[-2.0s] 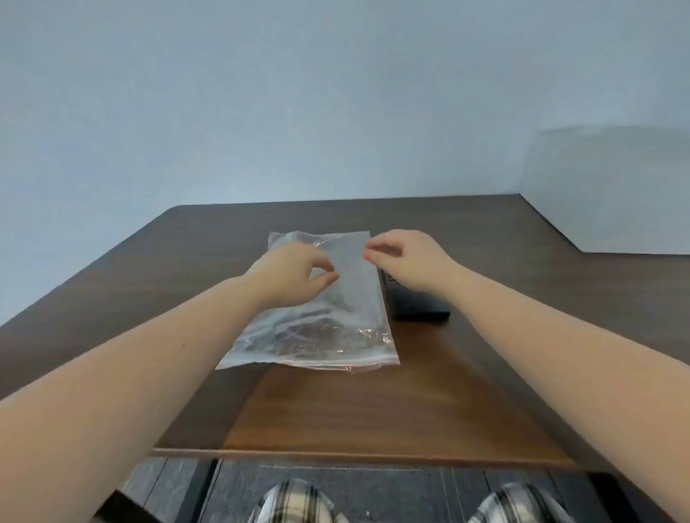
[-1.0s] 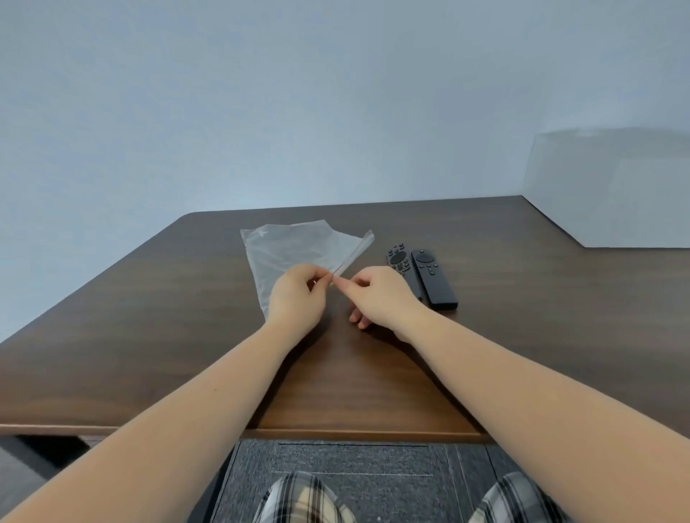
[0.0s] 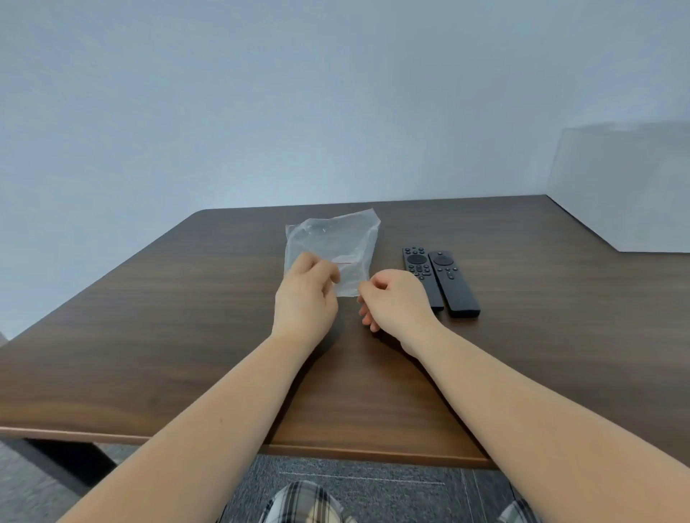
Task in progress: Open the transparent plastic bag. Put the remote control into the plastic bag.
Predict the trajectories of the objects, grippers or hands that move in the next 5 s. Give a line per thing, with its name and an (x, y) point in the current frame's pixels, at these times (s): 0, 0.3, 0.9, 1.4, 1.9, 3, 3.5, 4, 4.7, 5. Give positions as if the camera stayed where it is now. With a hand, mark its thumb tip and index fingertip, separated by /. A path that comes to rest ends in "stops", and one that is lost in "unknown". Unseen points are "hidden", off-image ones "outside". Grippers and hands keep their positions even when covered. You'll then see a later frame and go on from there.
black remote with many buttons: (423, 276) (423, 276) (423, 276) (413, 267) (417, 225) (331, 268) (321, 258) (314, 247) stops
black remote with round pad: (454, 283) (454, 283) (454, 283) (454, 283) (454, 283) (454, 283) (454, 283) (454, 283) (442, 252) (374, 263)
left hand: (319, 279)/(334, 272) (297, 263)/(305, 238) (294, 265)/(300, 257) (309, 276)/(313, 277) (311, 277)/(316, 277) (309, 268)/(313, 264) (305, 266)/(311, 264) (306, 268)/(312, 265) (319, 276)/(319, 282) (315, 274)/(317, 279)
right hand: (367, 287)/(367, 305) (371, 287)/(363, 306) (388, 264)/(396, 271) (416, 293)/(422, 282) (425, 229)/(431, 218) (337, 289)/(338, 282) (344, 282)/(347, 289) (357, 286)/(365, 300) (447, 264)/(450, 251) (388, 279)/(387, 262)

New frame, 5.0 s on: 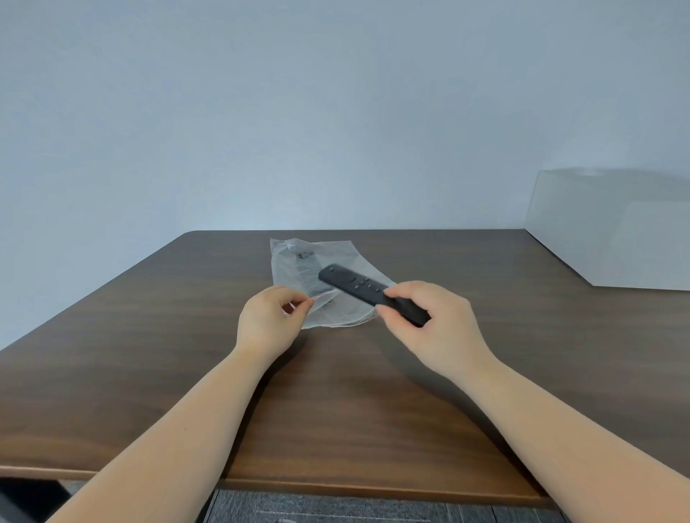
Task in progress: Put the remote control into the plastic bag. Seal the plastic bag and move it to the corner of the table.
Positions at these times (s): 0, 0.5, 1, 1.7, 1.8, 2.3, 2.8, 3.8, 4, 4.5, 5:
black remote with round pad: (373, 294) (348, 301) (347, 310) (331, 278) (329, 275) (329, 271) (332, 270) (331, 271) (331, 272) stops
left hand: (309, 301)/(311, 306) (309, 298)/(311, 303) (308, 295)/(309, 300) (307, 298)/(311, 301) (307, 298)/(311, 301) (303, 332)/(317, 306) (302, 303)/(307, 304) (311, 305)/(314, 306) (309, 305)/(313, 307) (294, 299)/(296, 303) (310, 304)/(317, 302)
right hand: (382, 308)/(382, 292) (353, 328)/(367, 318) (347, 331)/(366, 336) (361, 311)/(350, 307) (359, 311)/(347, 305) (397, 284)/(396, 257) (375, 293)/(365, 281) (314, 303)/(308, 304) (313, 302)/(307, 307) (326, 300)/(327, 311) (315, 302)/(311, 304)

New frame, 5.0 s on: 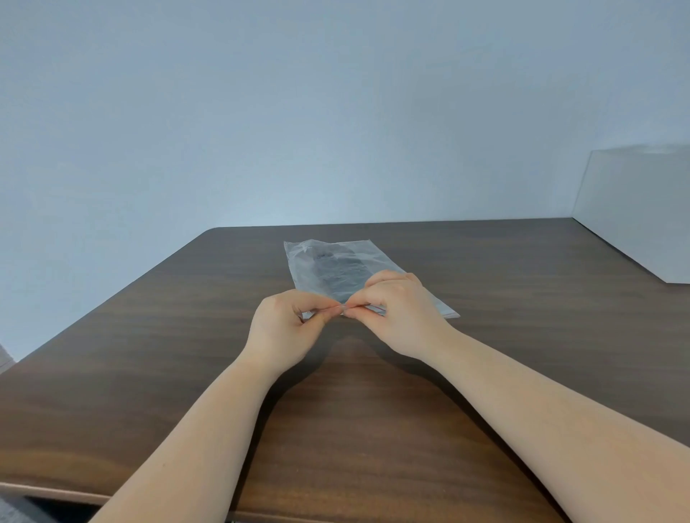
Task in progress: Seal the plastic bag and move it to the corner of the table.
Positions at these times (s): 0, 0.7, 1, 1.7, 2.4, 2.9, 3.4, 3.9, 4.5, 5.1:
transparent zip plastic bag: (347, 274) (342, 275) (343, 277) (343, 277) (341, 279) (344, 281) (343, 288) (344, 291) (411, 274) (539, 246)
black remote with many buttons: (334, 276) (333, 278) (331, 276) (334, 265) (333, 269) (333, 280) (331, 284) (330, 285) (401, 269) (526, 240)
black remote with round pad: (357, 275) (357, 278) (354, 278) (358, 264) (356, 266) (358, 281) (356, 285) (356, 285) (423, 267) (548, 239)
left hand: (338, 308)/(346, 305) (320, 313)/(325, 315) (290, 311)/(294, 311) (389, 300)/(394, 304) (383, 310)/(379, 316) (302, 331)/(300, 340) (302, 341)/(284, 348) (315, 287)/(299, 273) (396, 269)/(383, 256) (517, 242)/(504, 251)
right hand: (344, 305)/(339, 306) (376, 305)/(382, 323) (411, 295)/(412, 303) (400, 289)/(397, 296) (403, 297)/(402, 307) (411, 301)/(418, 312) (415, 326)/(425, 329) (401, 275)/(413, 263) (455, 269)/(446, 255) (600, 239)/(585, 240)

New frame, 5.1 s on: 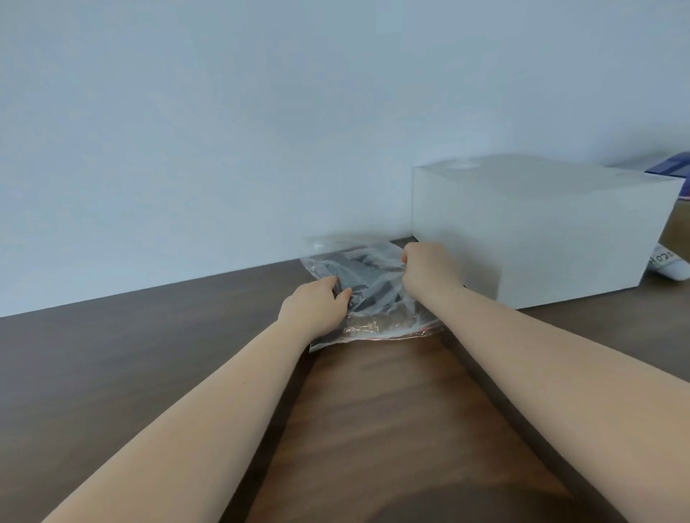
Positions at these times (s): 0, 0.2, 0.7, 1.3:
transparent zip plastic bag: (369, 289) (381, 281) (379, 283) (378, 286)
black remote with many buttons: (354, 285) (368, 278) (364, 277) (364, 282)
black remote with round pad: (376, 280) (390, 274) stops
left hand: (346, 288)/(334, 302) (362, 280)/(351, 295) (355, 293)/(338, 306) (326, 337)/(309, 355)
right hand: (428, 271)/(413, 275) (435, 260)/(424, 269) (447, 281)/(437, 273) (457, 294)/(442, 295)

